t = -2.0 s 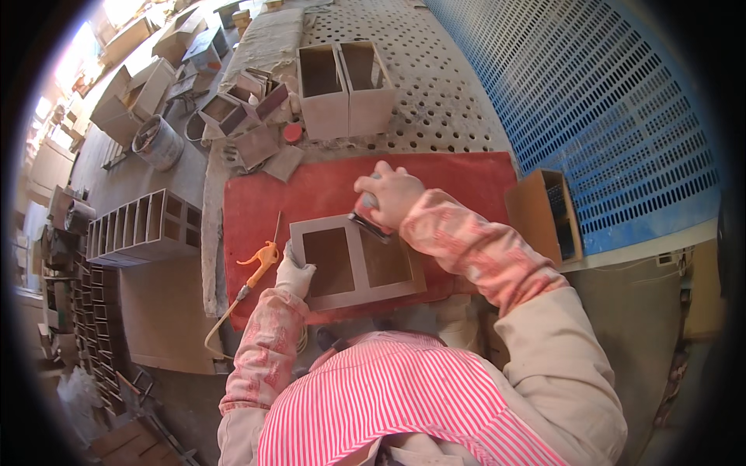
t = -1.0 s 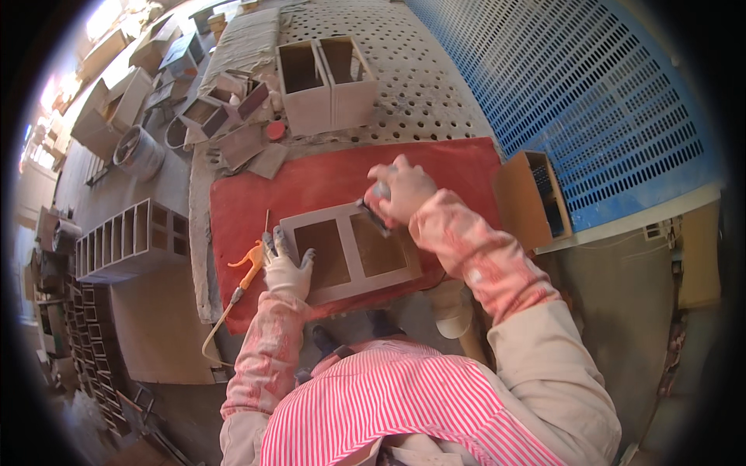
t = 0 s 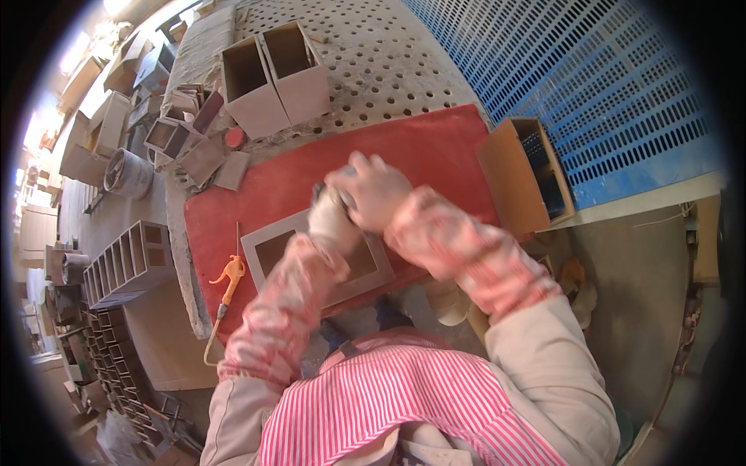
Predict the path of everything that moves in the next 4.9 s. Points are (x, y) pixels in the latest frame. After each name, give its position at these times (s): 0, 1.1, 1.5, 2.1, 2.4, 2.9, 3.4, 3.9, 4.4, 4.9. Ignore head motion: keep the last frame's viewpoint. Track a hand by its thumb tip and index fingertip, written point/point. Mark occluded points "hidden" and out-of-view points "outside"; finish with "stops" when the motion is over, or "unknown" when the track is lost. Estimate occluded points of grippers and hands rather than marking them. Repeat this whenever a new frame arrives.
red and grey palm sander: (346, 196) (365, 246) (371, 262) (361, 291) (381, 287) (374, 230) (380, 246) (422, 298) (451, 284) (452, 277)
two-compartment wooden box: (317, 259) (315, 254) (314, 252) (319, 254) (319, 255) (323, 253) (321, 254) (329, 247) (358, 251) (357, 253)
left hand: (364, 211)/(356, 184) (346, 301)/(343, 276) (347, 298)/(342, 274) (327, 300)/(313, 270) (328, 298)/(315, 279) (328, 300)/(315, 283) (329, 299)/(314, 279) (338, 257)/(324, 221) (291, 234)/(294, 215) (234, 284)/(224, 263)
right hand: (354, 203)/(331, 184) (372, 252)/(357, 228) (377, 263)/(362, 236) (375, 310)/(360, 307) (381, 304)/(370, 298) (379, 229)/(367, 210) (390, 255)/(374, 237) (432, 317)/(420, 293) (461, 303)/(458, 270) (462, 294)/(464, 257)

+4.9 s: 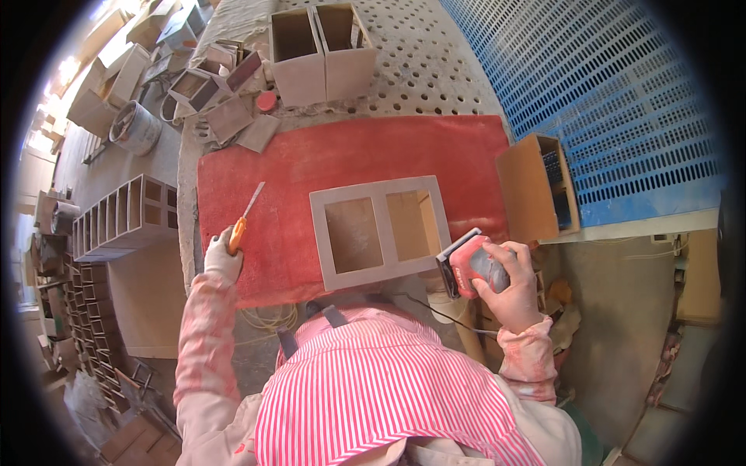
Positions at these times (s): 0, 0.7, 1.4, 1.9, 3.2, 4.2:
red and grey palm sander: (472, 266) (479, 268) (431, 188) (389, 188) (308, 256) (468, 202)
two-compartment wooden box: (380, 231) (380, 231) (383, 229) (380, 229) (381, 225) (332, 186)
orange air blow gun: (238, 233) (303, 262) (342, 319) (343, 314) (228, 233) (228, 233)
left hand: (238, 249)/(231, 226) (304, 272)/(287, 258) (342, 332)/(335, 312) (344, 328)/(337, 308) (271, 225)/(271, 185) (331, 149)/(321, 128)
right hand: (478, 284)/(487, 248) (485, 285)/(494, 248) (437, 186)/(432, 153) (391, 189)/(377, 160) (307, 281)/(297, 268) (484, 210)/(482, 148)

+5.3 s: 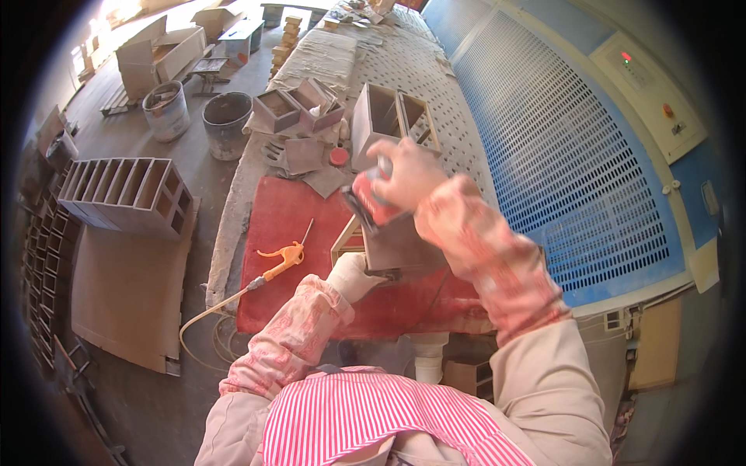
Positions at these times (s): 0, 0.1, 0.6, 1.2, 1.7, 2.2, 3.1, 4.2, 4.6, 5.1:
red and grey palm sander: (374, 193) (389, 184) (435, 192) (381, 254) (350, 236) (379, 236) (425, 196) (436, 217) (447, 250) (467, 235)
two-compartment wooden box: (394, 241) (395, 240) (397, 242) (358, 229) (379, 271) (383, 264) (392, 246) (384, 247) (398, 247) (381, 256)
left hand: (386, 280)/(388, 271) (391, 280)/(394, 270) (383, 279)/(387, 269) (387, 272)/(393, 262) (383, 266)/(387, 239) (371, 274)/(373, 268) (326, 251)/(331, 231) (434, 205)/(448, 176) (437, 253)/(464, 227) (464, 242)/(480, 217)
right hand: (379, 184)/(375, 154) (385, 171)/(390, 144) (426, 175)/(441, 156) (388, 256)/(378, 222) (350, 237)/(341, 205) (381, 229)/(379, 195) (422, 182)/(427, 159) (408, 270)/(417, 265) (404, 272)/(416, 264) (403, 272)/(411, 259)

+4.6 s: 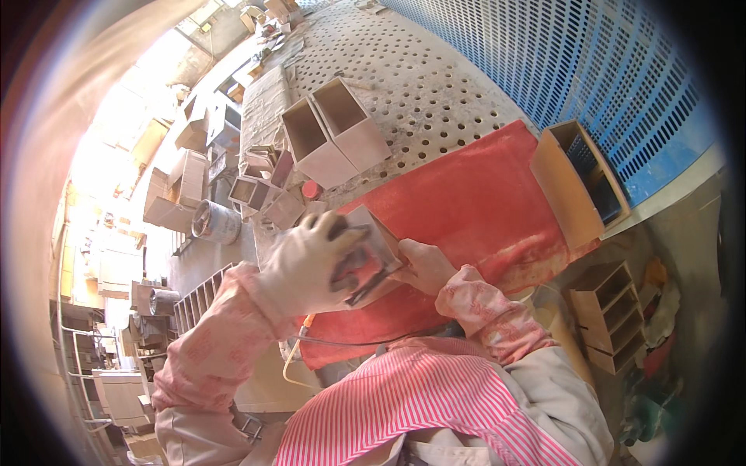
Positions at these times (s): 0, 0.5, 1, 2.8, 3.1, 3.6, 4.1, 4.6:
red and grey palm sander: (356, 268) (378, 230) (346, 209) (335, 209) (309, 310) (294, 252) (377, 229) (370, 217)
two-compartment wooden box: (365, 259) (354, 276) (346, 261) (356, 255) (348, 253) (356, 262) (356, 250) (380, 227)
left hand: (348, 276)/(367, 225) (376, 242)/(388, 193) (333, 200)/(334, 163) (369, 293)/(369, 279) (354, 283)/(359, 263) (368, 293)/(370, 280) (371, 289)/(372, 276) (359, 297)/(361, 286)
right hand: (390, 275)/(402, 258) (391, 275)/(398, 253) (389, 276)/(402, 258) (322, 204)/(319, 171) (311, 303)/(293, 283) (292, 247)/(279, 228) (370, 226)/(359, 191) (278, 264)/(269, 241)

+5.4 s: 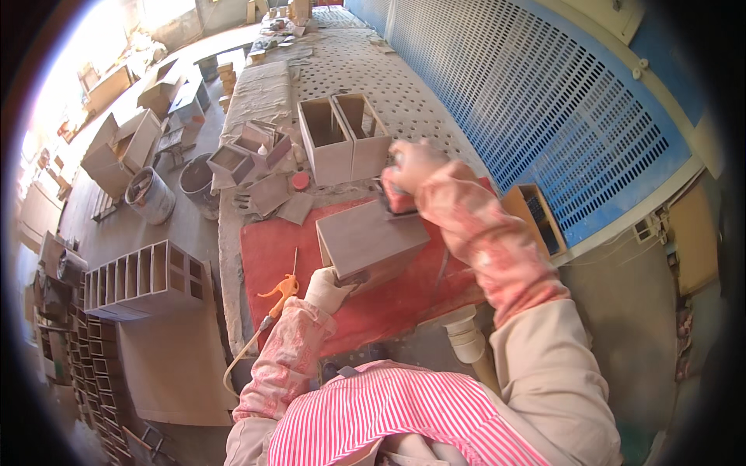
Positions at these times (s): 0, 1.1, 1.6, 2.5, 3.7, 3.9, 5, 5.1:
red and grey palm sander: (397, 190) (314, 230) (408, 236) (448, 256) (349, 206) (374, 212) (306, 220) (333, 209)
two-compartment wooden box: (372, 242) (354, 261) (369, 243) (365, 259) (364, 267) stops
left hand: (356, 285)/(360, 273) (359, 282)/(363, 269) (358, 284)/(361, 274) (331, 238)/(336, 240) (349, 337)/(354, 321) (325, 319)/(321, 301) (298, 227)/(300, 210) (321, 209)/(325, 195)
right hand: (389, 176)/(389, 155) (313, 213)/(309, 191) (407, 230)/(401, 196) (455, 264)/(456, 224) (345, 195)/(348, 177) (368, 202)/(373, 184) (312, 240)/(299, 207) (337, 227)/(328, 191)

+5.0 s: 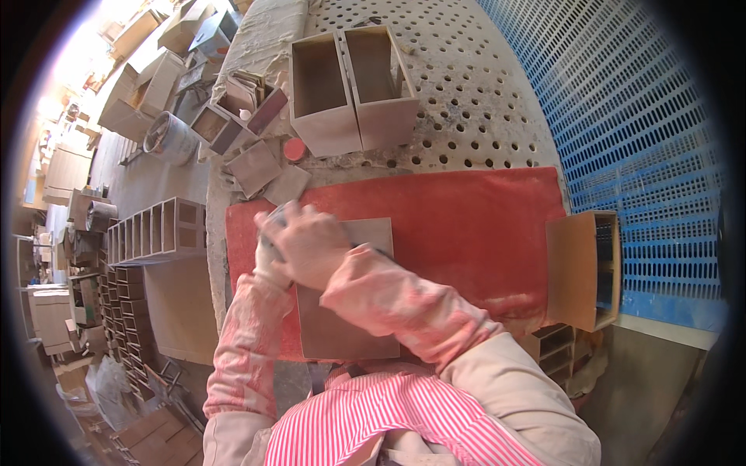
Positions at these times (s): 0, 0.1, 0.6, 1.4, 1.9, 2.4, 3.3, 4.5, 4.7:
red and grey palm sander: (280, 227) (317, 211) (293, 222) (368, 254) (362, 206) (373, 203) (332, 259) (368, 252) (344, 307)
two-compartment wooden box: (346, 291) (346, 291) (346, 291) (346, 291) (357, 283) (358, 282) (365, 281) (353, 283) (353, 288)
left hand: (273, 232)/(276, 209) (302, 208)/(315, 182) (282, 211)/(307, 191) (375, 287)/(353, 242) (346, 296)/(305, 264) (350, 294)/(309, 262) (348, 288)/(315, 258) (326, 289)/(295, 262) (370, 311)/(340, 267)
right hand: (283, 259)/(267, 213) (316, 244)/(305, 192) (290, 251)/(274, 209) (359, 271)/(349, 230) (361, 200)/(359, 163) (382, 203)/(372, 166) (335, 258)/(325, 227) (371, 258)/(348, 230) (358, 320)/(319, 305)

